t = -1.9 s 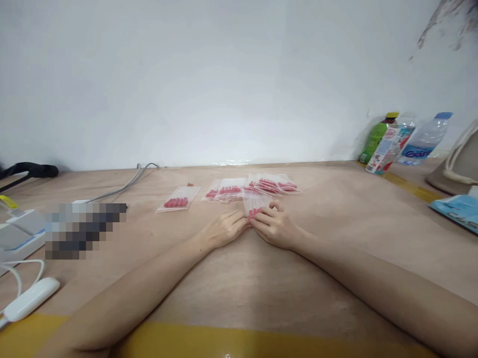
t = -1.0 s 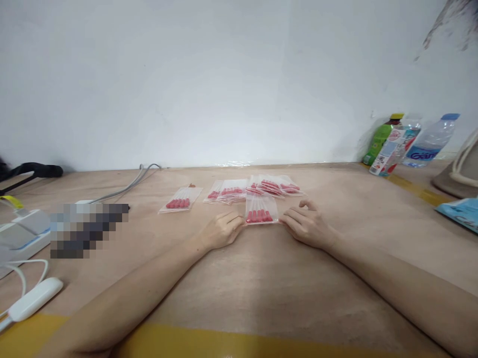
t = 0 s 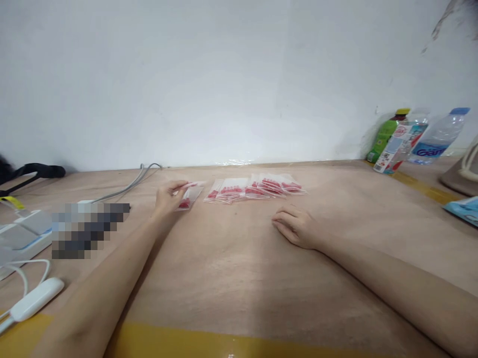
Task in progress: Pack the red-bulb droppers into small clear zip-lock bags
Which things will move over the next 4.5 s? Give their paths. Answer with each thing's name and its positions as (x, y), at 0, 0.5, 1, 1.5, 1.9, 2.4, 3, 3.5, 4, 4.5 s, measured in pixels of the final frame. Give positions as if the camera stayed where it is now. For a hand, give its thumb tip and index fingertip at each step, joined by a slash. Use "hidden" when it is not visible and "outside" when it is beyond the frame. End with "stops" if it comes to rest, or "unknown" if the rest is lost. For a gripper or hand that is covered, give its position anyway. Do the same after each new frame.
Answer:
zip-lock bag of red droppers: (215, 202) (190, 195) (190, 195) (190, 195) (190, 195) (190, 195) (190, 195) (190, 195) (190, 195) hidden
zip-lock bag of red droppers: (234, 187) (234, 187) (244, 202) (256, 212) (257, 215) (254, 208) (250, 206) (251, 205) (247, 206) (192, 193)
right hand: (278, 224)/(274, 224) (277, 222)/(275, 223) (275, 219)/(268, 209) (279, 225)/(279, 228) (277, 229)/(279, 233) (270, 220)/(271, 223) (265, 219)/(267, 222) (270, 215)/(273, 219) (269, 224)/(267, 217) (273, 219)/(269, 216)

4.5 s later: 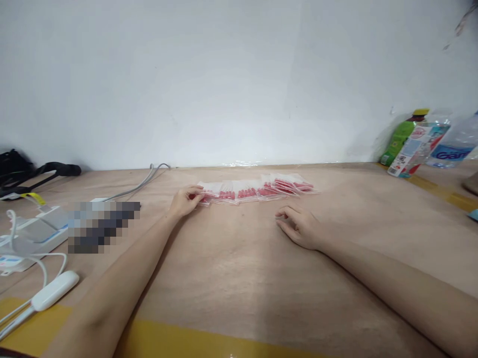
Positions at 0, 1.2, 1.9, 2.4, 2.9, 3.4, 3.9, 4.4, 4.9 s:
zip-lock bag of red droppers: (227, 192) hidden (260, 214) (259, 211) (257, 208) (257, 209) (258, 206) (254, 207) (212, 192)
right hand: (282, 221)/(278, 218) (277, 221)/(266, 215) (279, 221)/(276, 223) (278, 217)/(279, 222) (270, 220)/(272, 224) (275, 218)/(276, 222) (278, 215)/(280, 221) (275, 221)/(272, 218) (277, 217)/(276, 221)

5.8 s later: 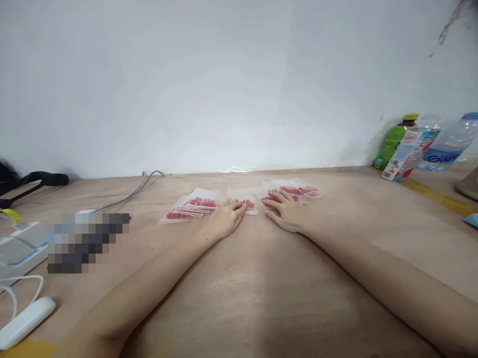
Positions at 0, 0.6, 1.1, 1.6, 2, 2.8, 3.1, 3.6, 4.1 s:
zip-lock bag of red droppers: (243, 202) (248, 206) (251, 206) (254, 205) stops
stack of bagged red droppers: (290, 194) (307, 199) stops
left hand: (244, 213)/(249, 208) (250, 217)/(256, 209) (245, 219)/(245, 217) (242, 217)/(243, 219) (242, 220)/(243, 219) (265, 217)/(266, 218) (264, 215)/(263, 218) (238, 216)/(236, 220) (255, 225)/(258, 205)
right hand: (266, 211)/(263, 202) (268, 221)/(268, 211) (270, 213)/(270, 216) (274, 212)/(272, 217) (275, 212)/(273, 218) (269, 214)/(269, 217) (270, 214)/(271, 217) (272, 213)/(274, 216) (282, 223)/(282, 201)

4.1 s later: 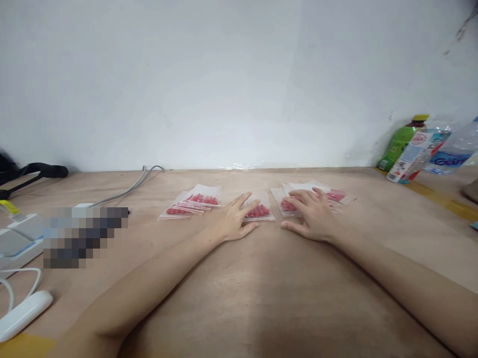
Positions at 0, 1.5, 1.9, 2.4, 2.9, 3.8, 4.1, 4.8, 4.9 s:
zip-lock bag of red droppers: (258, 206) (205, 198) stops
zip-lock bag of red droppers: hidden (263, 206) (277, 208) (285, 210) (256, 209) stops
stack of bagged red droppers: (312, 199) (296, 199) (301, 198) (302, 200) (311, 198) stops
left hand: (256, 223)/(260, 203) (249, 219)/(253, 201) (257, 221)/(264, 208) (277, 227)/(283, 214) (251, 225)/(256, 209) (259, 220)/(265, 211) (266, 215)/(268, 217) (242, 213)/(239, 217) (244, 215)/(242, 215)
right hand: (284, 222)/(284, 199) (254, 218)/(251, 204) (287, 208)/(280, 203) (312, 192)/(297, 189) (310, 207)/(306, 197) (271, 213)/(273, 217) (270, 214)/(272, 217) (275, 212)/(278, 217) (275, 214)/(276, 216)

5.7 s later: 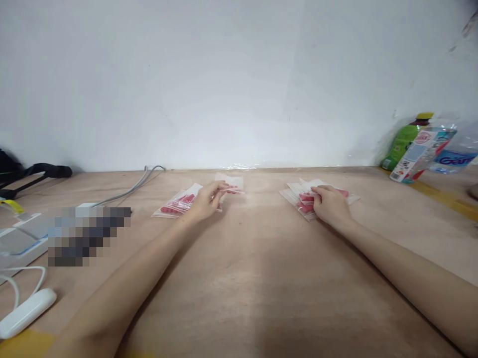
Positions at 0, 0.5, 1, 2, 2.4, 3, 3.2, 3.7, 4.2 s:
zip-lock bag of red droppers: (229, 186) (221, 195) (216, 196) stops
zip-lock bag of red droppers: (311, 193) (270, 199) (261, 204) stops
left hand: (226, 191)/(230, 190) (242, 208)/(244, 194) (258, 218)/(261, 204) (256, 218)/(257, 204) (248, 214)/(250, 213) (248, 211)/(247, 214) (257, 211)/(260, 208) (271, 211)/(267, 214) (247, 211)/(244, 214)
right hand: (318, 196)/(309, 190) (273, 203)/(263, 195) (273, 220)/(266, 203) (275, 216)/(267, 205) (278, 213)/(277, 212) (279, 206)/(280, 214) stops

